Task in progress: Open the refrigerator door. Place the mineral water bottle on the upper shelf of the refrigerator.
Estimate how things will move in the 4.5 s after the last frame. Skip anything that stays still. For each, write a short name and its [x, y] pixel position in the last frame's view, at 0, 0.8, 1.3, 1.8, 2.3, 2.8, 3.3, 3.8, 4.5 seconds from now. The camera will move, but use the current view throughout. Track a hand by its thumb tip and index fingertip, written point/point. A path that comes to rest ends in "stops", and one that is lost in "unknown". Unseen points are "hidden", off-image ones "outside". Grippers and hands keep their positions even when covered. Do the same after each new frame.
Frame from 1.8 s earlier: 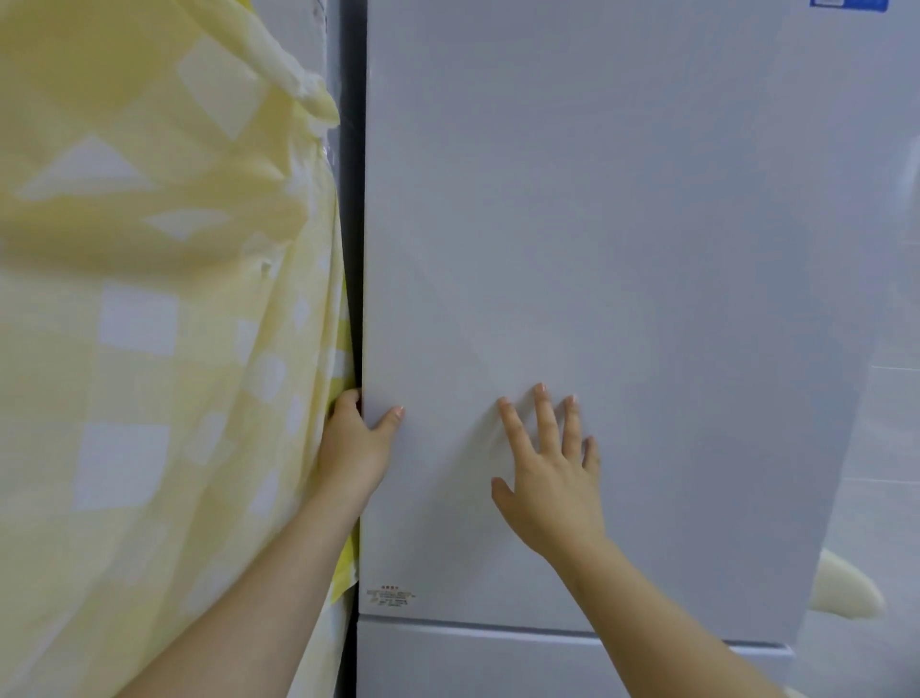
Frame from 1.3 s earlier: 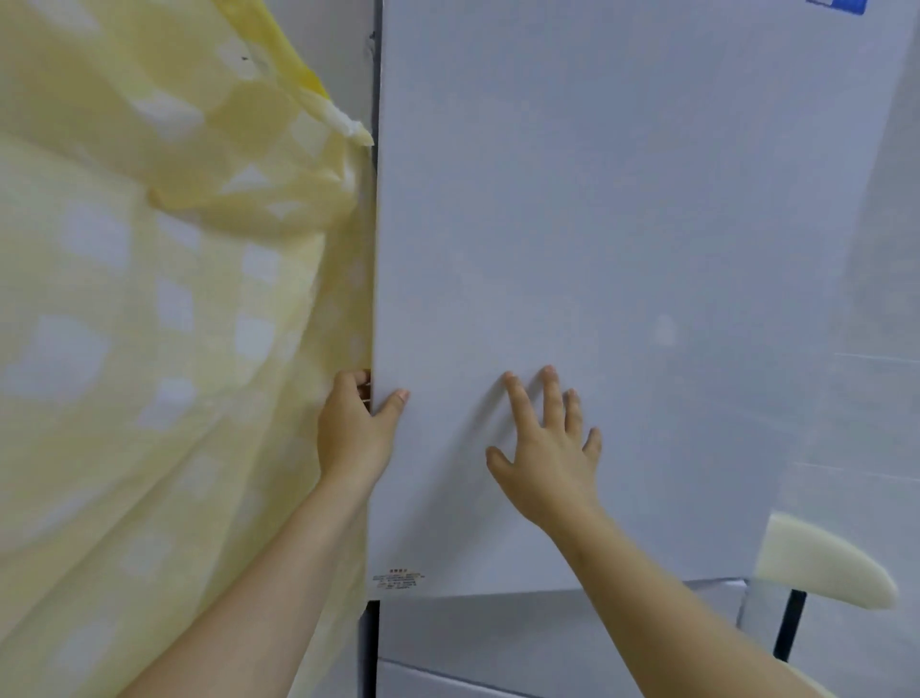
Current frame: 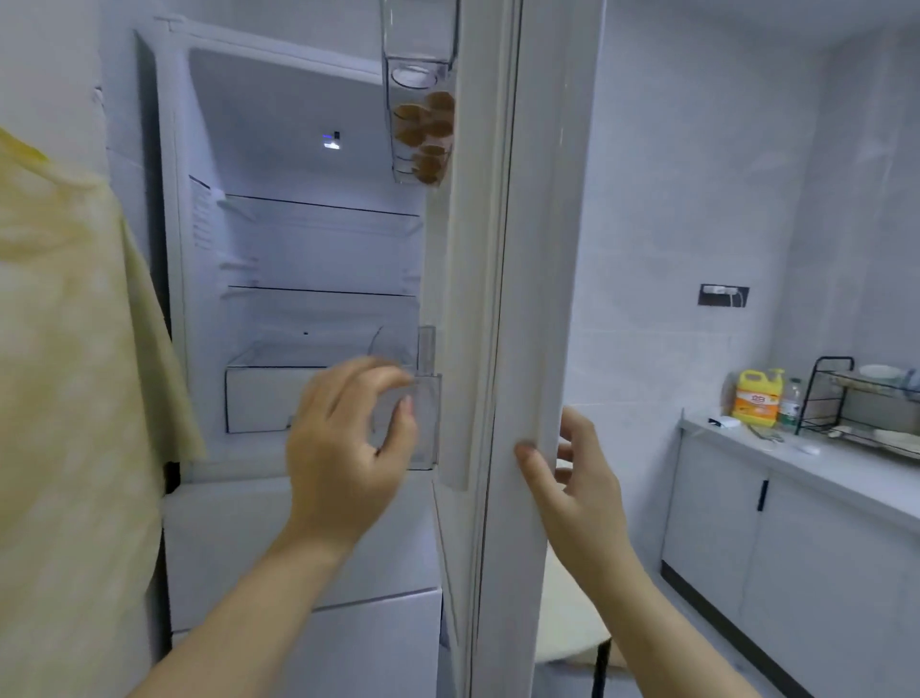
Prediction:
white refrigerator door: [496, 331] [575, 318] [591, 296] [581, 292] [568, 292] [568, 292] hidden hidden hidden
left hand: [400, 393]/[406, 374] [503, 377]/[527, 354] [577, 384]/[585, 357] [590, 396]/[597, 358] [685, 502]/[702, 472] outside unknown
right hand: [511, 443]/[528, 412] [572, 398]/[580, 402] [648, 395]/[662, 388] [651, 405]/[664, 376] [746, 539]/[794, 498] unknown

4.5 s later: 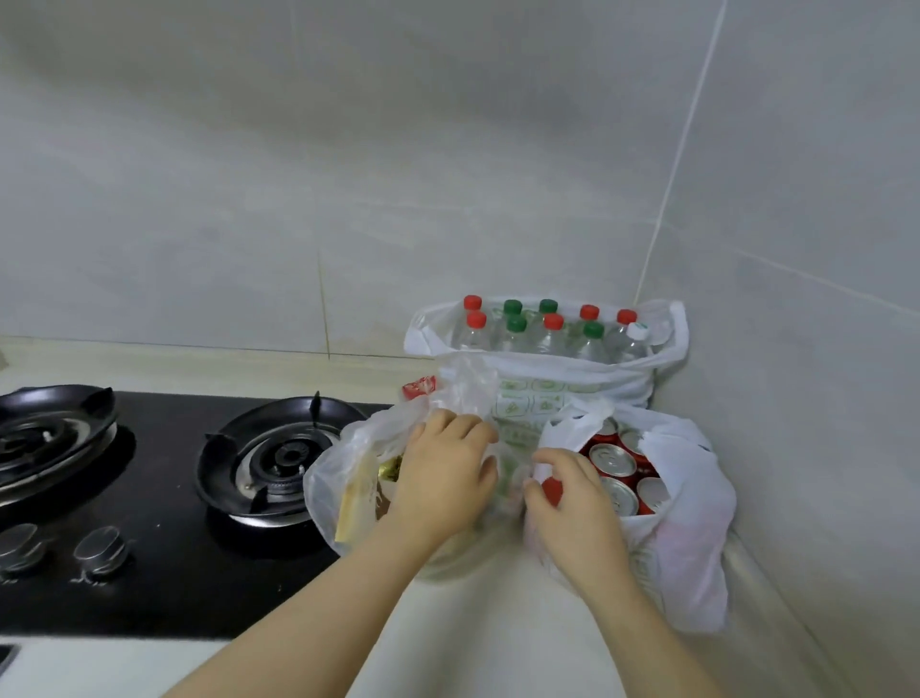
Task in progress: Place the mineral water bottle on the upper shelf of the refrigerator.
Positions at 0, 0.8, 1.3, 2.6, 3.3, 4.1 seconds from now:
white plastic bag with green print: [546, 377] [546, 377] [549, 375] [560, 402] stops
left hand: [486, 468]/[489, 454] [609, 372]/[595, 349] [592, 380]/[572, 355] [588, 338]/[600, 311] [602, 338]/[591, 324] [610, 357]/[598, 347]
right hand: [526, 478]/[526, 453] [615, 382]/[614, 363] [620, 375]/[647, 354] [619, 331]/[620, 311] [628, 347]/[619, 326] [614, 362]/[626, 360]

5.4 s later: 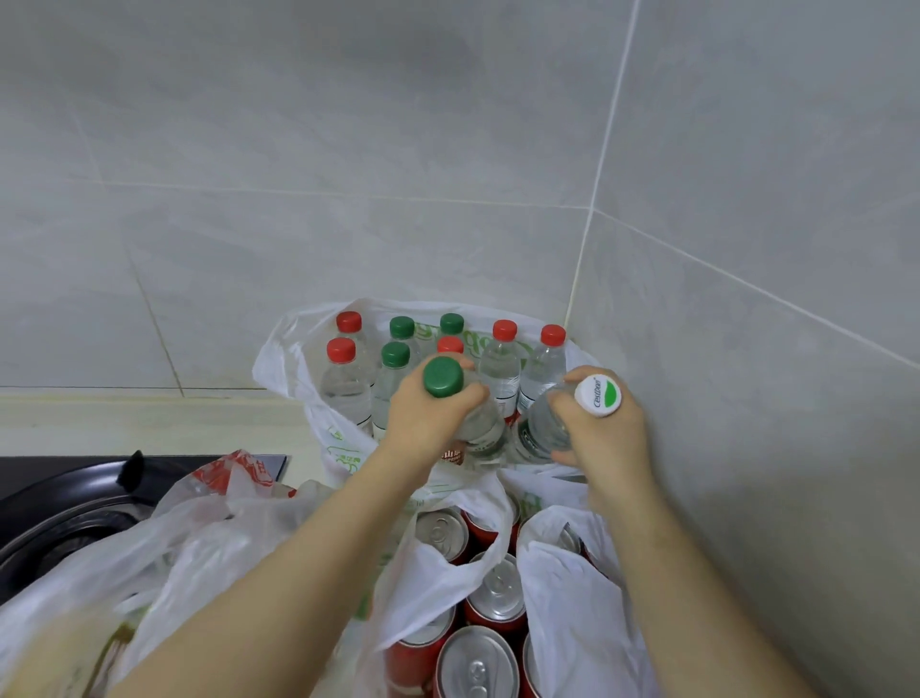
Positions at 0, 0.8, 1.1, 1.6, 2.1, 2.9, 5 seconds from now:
green-capped water bottle: [467, 410] outside outside hidden hidden hidden hidden
white-capped water bottle with dark green label: [558, 420] [225, 464] outside outside hidden hidden hidden
left hand: [489, 386]/[482, 362] outside outside unknown
right hand: [551, 393]/[558, 379] [332, 404]/[346, 386] outside outside unknown

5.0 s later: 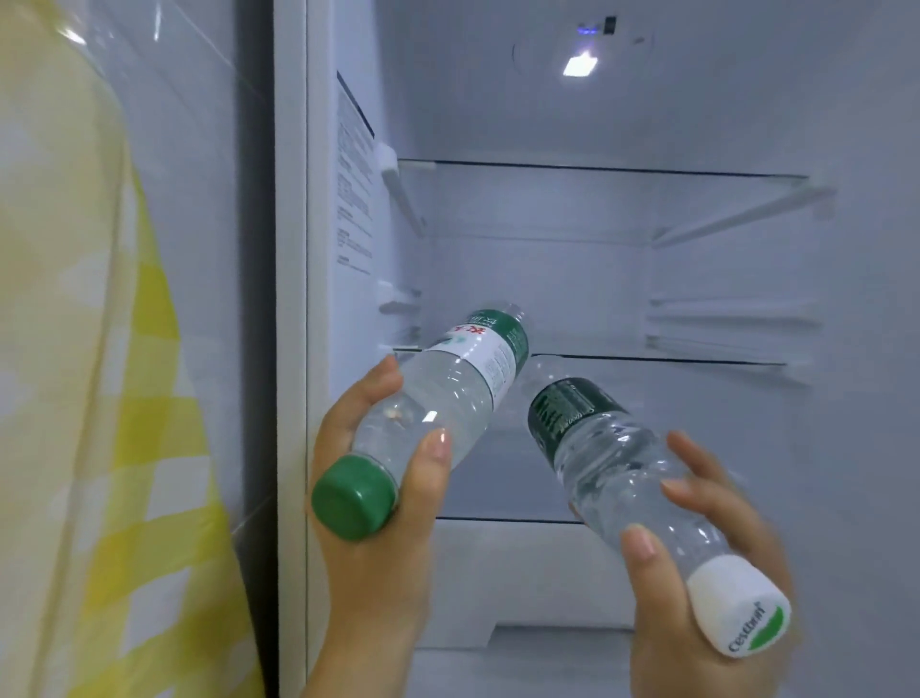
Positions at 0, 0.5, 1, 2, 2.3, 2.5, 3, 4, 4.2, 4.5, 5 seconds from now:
green-capped water bottle: hidden hidden hidden [473, 121] [473, 134] [475, 147] [453, 183] [447, 185] stops
white-capped water bottle with dark green label: hidden hidden hidden [541, 125] [532, 139] [534, 144] [506, 171] [487, 180] stops

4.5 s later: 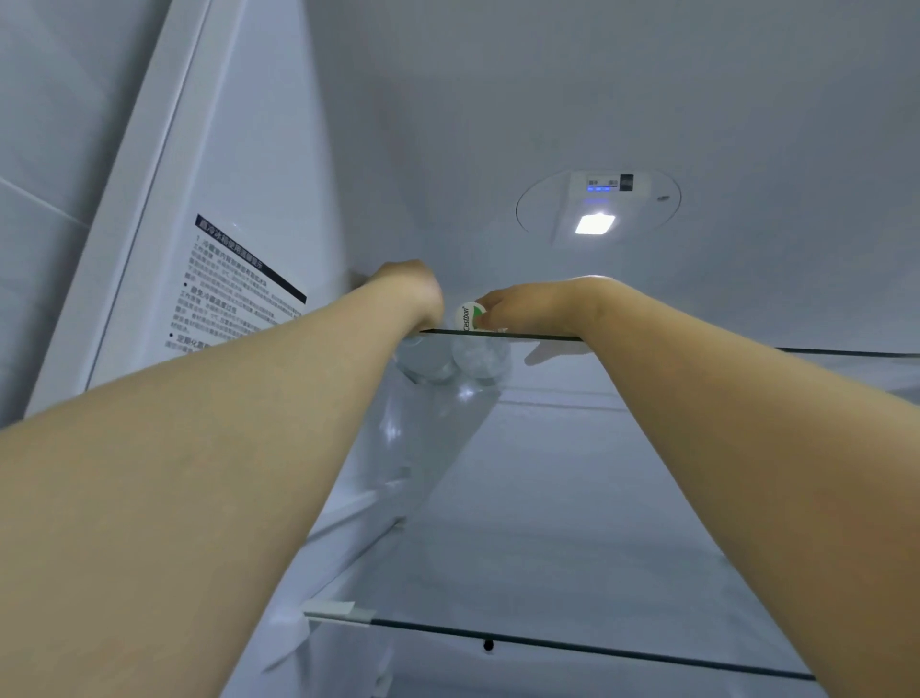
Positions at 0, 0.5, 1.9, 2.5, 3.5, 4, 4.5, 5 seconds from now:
left hand: [411, 306]/[413, 311] [407, 292]/[416, 286] outside unknown
right hand: [480, 319]/[473, 312] [485, 281]/[492, 286] unknown

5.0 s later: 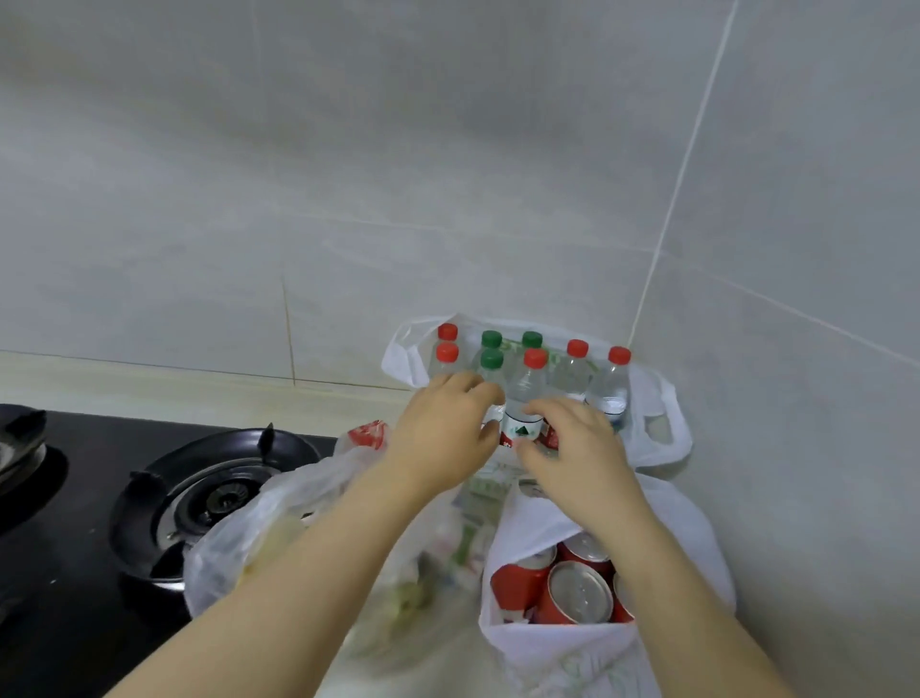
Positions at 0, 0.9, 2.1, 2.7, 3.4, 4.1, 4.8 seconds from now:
green-capped water bottle: [490, 383] [489, 404] [487, 417] [483, 417] [353, 373] hidden hidden
red-capped water bottle: [526, 403] [525, 410] [539, 425] [553, 425] [473, 356] outside hidden
left hand: [494, 411]/[502, 387] [500, 366]/[497, 350] [516, 400]/[508, 395] [507, 399]/[500, 391] [370, 344]/[355, 320] unknown
right hand: [518, 434]/[517, 399] [530, 358]/[523, 343] [529, 387]/[536, 386] [546, 396]/[558, 385] [472, 339]/[500, 318] outside unknown

